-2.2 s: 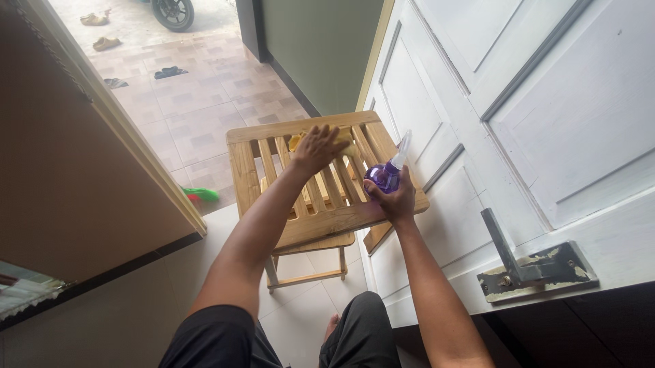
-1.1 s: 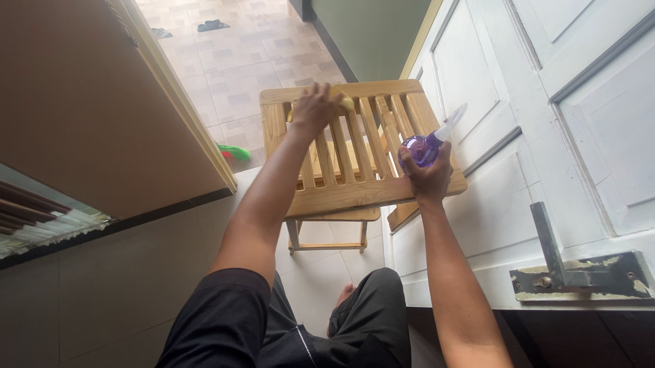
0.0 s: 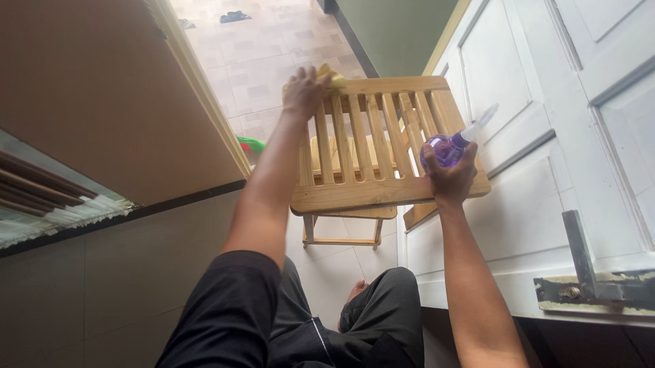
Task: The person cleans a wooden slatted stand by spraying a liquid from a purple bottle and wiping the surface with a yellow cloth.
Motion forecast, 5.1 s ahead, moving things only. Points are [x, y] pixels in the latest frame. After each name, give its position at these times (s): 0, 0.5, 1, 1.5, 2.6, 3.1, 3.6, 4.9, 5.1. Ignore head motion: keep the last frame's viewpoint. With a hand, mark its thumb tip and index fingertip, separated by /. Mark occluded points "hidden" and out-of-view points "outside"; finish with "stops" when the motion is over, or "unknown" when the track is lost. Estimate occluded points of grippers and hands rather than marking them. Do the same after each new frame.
yellow cloth: [319, 80] [292, 135] [368, 170] [365, 105] [389, 165] [319, 104] [392, 179] [406, 177] [388, 173]
purple spray bottle: [448, 148] [451, 147] [436, 158] [441, 151] stops
left hand: [323, 89]/[332, 75] [302, 145]/[293, 136] [362, 179]/[363, 174] [366, 102]/[371, 96] [391, 174]/[386, 166] [307, 103]/[307, 92] [389, 189]/[391, 173] [409, 184]/[423, 179] [385, 168]/[408, 166]
right hand: [426, 146]/[455, 140] [427, 147]/[455, 143] [434, 171]/[444, 137] [417, 164]/[444, 137] [416, 158]/[446, 138] [413, 153]/[449, 137] [410, 155]/[445, 141] [415, 152]/[449, 142] [416, 153]/[449, 142]

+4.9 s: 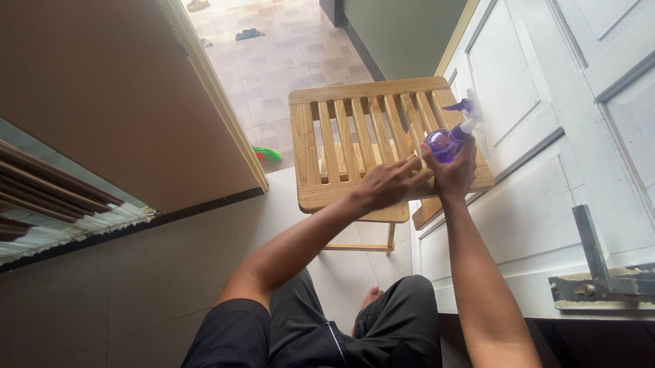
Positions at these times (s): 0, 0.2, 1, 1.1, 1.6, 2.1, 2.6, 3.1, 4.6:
yellow cloth: [413, 172] [395, 169] [357, 148] [388, 154] [352, 191] [334, 121] [337, 193] [328, 130] [352, 172]
left hand: [417, 179]/[430, 173] [392, 164]/[415, 162] [369, 152]/[368, 148] [385, 166]/[387, 159] [346, 198]/[363, 196] [338, 124]/[340, 115] [333, 202]/[338, 192] [338, 124]/[337, 121] [345, 176]/[357, 180]

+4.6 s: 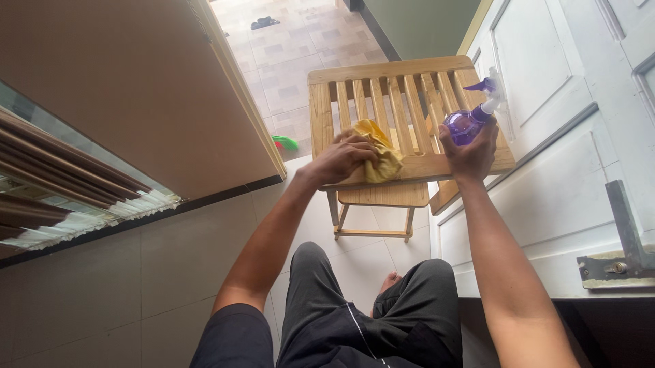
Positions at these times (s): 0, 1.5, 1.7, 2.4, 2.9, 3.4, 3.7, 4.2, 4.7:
yellow cloth: [374, 153] [354, 165] [351, 151] [394, 107] [396, 148] [324, 117] [336, 56] [415, 109] [401, 138]
left hand: [366, 157]/[378, 161] [344, 177]/[352, 174] [342, 154]/[353, 153] [415, 109]/[410, 109] [384, 157]/[398, 161] [310, 113]/[317, 115] [341, 72]/[340, 69] [439, 124]/[435, 122] [391, 151]/[405, 152]

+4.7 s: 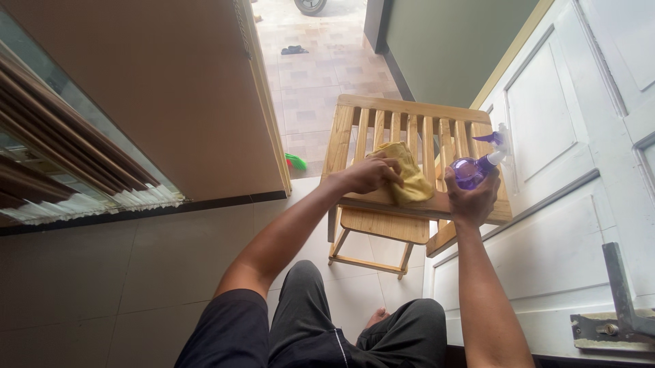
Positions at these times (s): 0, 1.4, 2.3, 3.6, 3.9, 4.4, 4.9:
yellow cloth: [403, 172] [360, 141] [359, 137] [349, 126] [349, 125] [384, 152] [386, 166]
purple spray bottle: [474, 169] [475, 166] [415, 166] [398, 167] [398, 166] [464, 162] [466, 159]
left hand: [391, 182]/[404, 186] [343, 133]/[350, 134] [345, 121]/[352, 123] [349, 131]/[339, 113] [349, 132]/[339, 112] [376, 152]/[390, 147] [380, 156]/[383, 157]
right hand: [448, 170]/[482, 163] [474, 158]/[484, 160] [408, 144]/[405, 136] [380, 160]/[378, 145] [385, 154]/[384, 144] [454, 141]/[477, 133] [441, 162]/[470, 150]

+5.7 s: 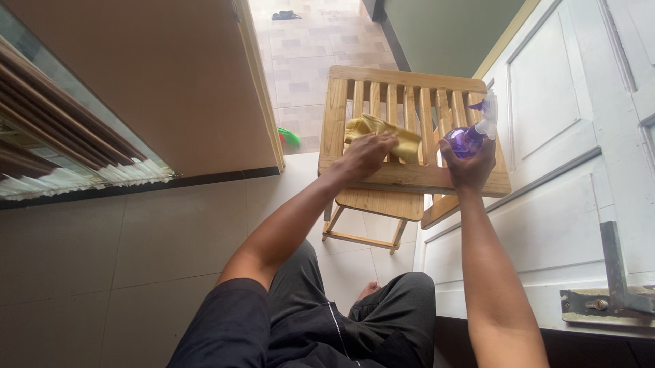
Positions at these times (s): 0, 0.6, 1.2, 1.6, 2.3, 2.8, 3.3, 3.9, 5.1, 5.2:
yellow cloth: [383, 136] [354, 147] [281, 77] [378, 93] [390, 151] [262, 65] [396, 103] [357, 127] [419, 119] [416, 126]
left hand: [387, 145]/[393, 142] [340, 153]/[352, 146] [278, 81]/[278, 83] [399, 107]/[393, 108] [376, 153]/[392, 153] [264, 85]/[265, 90] [405, 114]/[400, 107] [346, 127]/[357, 132] [419, 133]/[421, 137] [413, 139]/[419, 142]

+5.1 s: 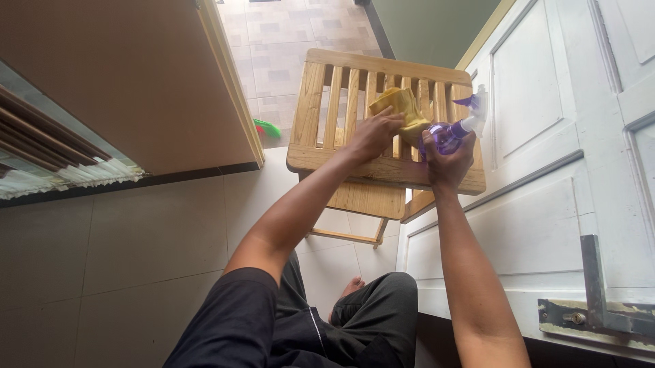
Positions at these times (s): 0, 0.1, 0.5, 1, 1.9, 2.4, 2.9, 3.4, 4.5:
yellow cloth: [400, 111] [397, 118] [351, 133] [321, 66] [394, 123] [366, 140] [369, 138] [366, 141] [408, 125]
purple spray bottle: [448, 135] [446, 136] [448, 135] [449, 133] [451, 137] [449, 131] [446, 131] [447, 132] [473, 146]
left hand: [400, 126]/[402, 131] [393, 133]/[400, 136] [334, 132]/[348, 138] [315, 72]/[312, 75] [385, 133]/[393, 131] [352, 147]/[360, 141] [356, 141]/[361, 132] [354, 142]/[361, 134] [414, 135]/[410, 143]
right hand: [427, 133]/[453, 129] [428, 133]/[451, 127] [429, 130]/[455, 127] [428, 129]/[455, 126] [435, 129]/[457, 126] [430, 124]/[458, 121] [427, 126]/[454, 119] [429, 126]/[454, 122] [463, 136]/[490, 132]

